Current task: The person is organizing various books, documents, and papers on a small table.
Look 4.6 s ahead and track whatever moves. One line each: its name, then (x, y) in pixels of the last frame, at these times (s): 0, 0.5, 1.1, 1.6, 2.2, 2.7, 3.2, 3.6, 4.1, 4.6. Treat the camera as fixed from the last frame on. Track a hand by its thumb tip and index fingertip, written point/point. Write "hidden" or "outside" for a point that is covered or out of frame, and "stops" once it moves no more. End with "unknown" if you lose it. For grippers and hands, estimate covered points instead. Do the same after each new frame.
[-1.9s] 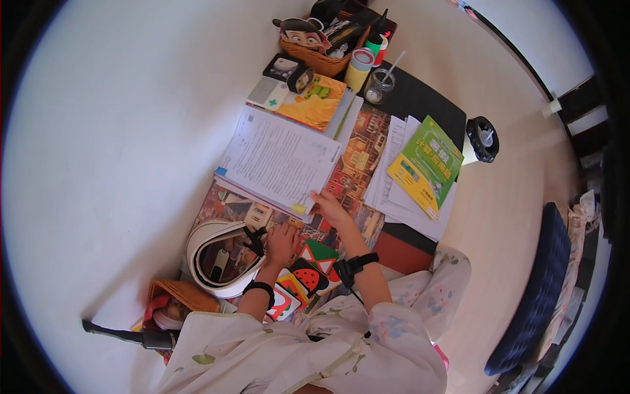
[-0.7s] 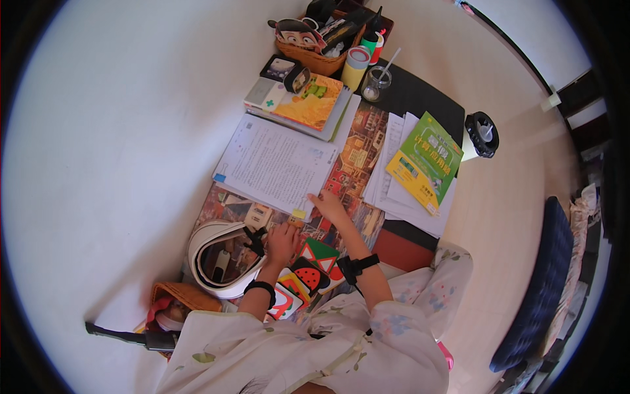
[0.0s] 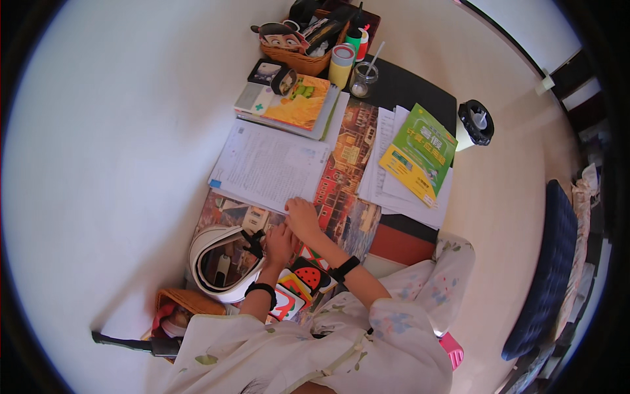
white sheet with a gray printed table: (391, 183) (391, 183) (391, 183) (386, 179) (391, 147) (380, 152) (378, 165) (385, 150) (271, 156) (269, 167)
right hand: (288, 213)/(290, 206) (359, 176)/(363, 170) (378, 191)/(390, 179) (385, 187)/(392, 182) (394, 189)/(394, 187) (359, 198)/(368, 190) (367, 198)/(373, 185) (408, 188)/(408, 176) (294, 212)/(280, 208) (312, 209)/(295, 205)

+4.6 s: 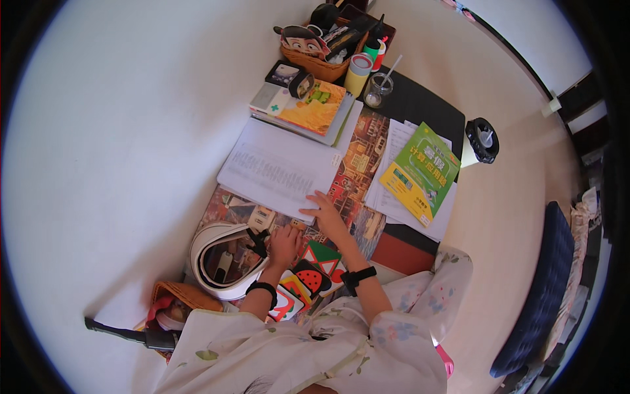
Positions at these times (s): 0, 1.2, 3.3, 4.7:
right hand: (319, 213)/(302, 209) (299, 222)/(300, 202) (376, 206)/(388, 196) (376, 204)/(388, 196)

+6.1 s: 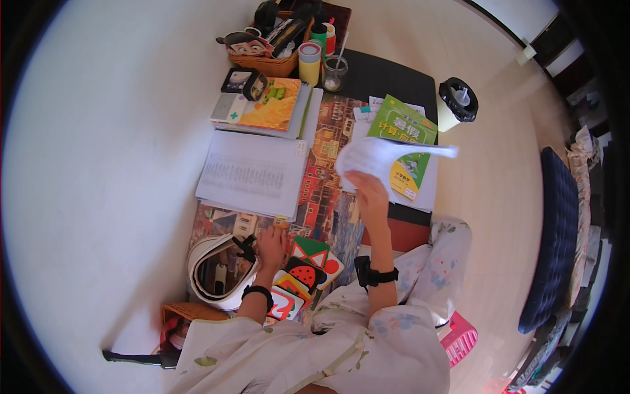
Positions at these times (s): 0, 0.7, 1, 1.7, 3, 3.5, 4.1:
white sheet with dense rows of text: (376, 158) (346, 164) (346, 164) (344, 168) (351, 161) stops
right hand: (359, 185)/(350, 172) (351, 195)/(357, 181) (381, 192)/(396, 181) (388, 191)/(394, 192) (385, 192)/(389, 189) (383, 196)/(388, 185) (383, 198)/(385, 187)

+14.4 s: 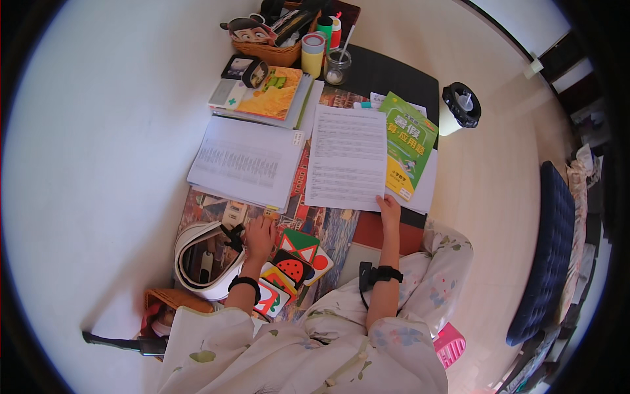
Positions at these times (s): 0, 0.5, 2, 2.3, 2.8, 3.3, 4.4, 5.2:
white sheet with dense rows of text: (348, 158) (347, 157) (348, 157) (347, 157) (347, 157) (347, 158) (347, 158) (389, 160)
right hand: (377, 194)/(378, 195) (377, 193)/(377, 195) (377, 193)/(377, 195) (377, 193)/(378, 196) (377, 193)/(377, 196) (377, 193)/(377, 196) (377, 194)/(377, 196) (425, 191)/(428, 186)

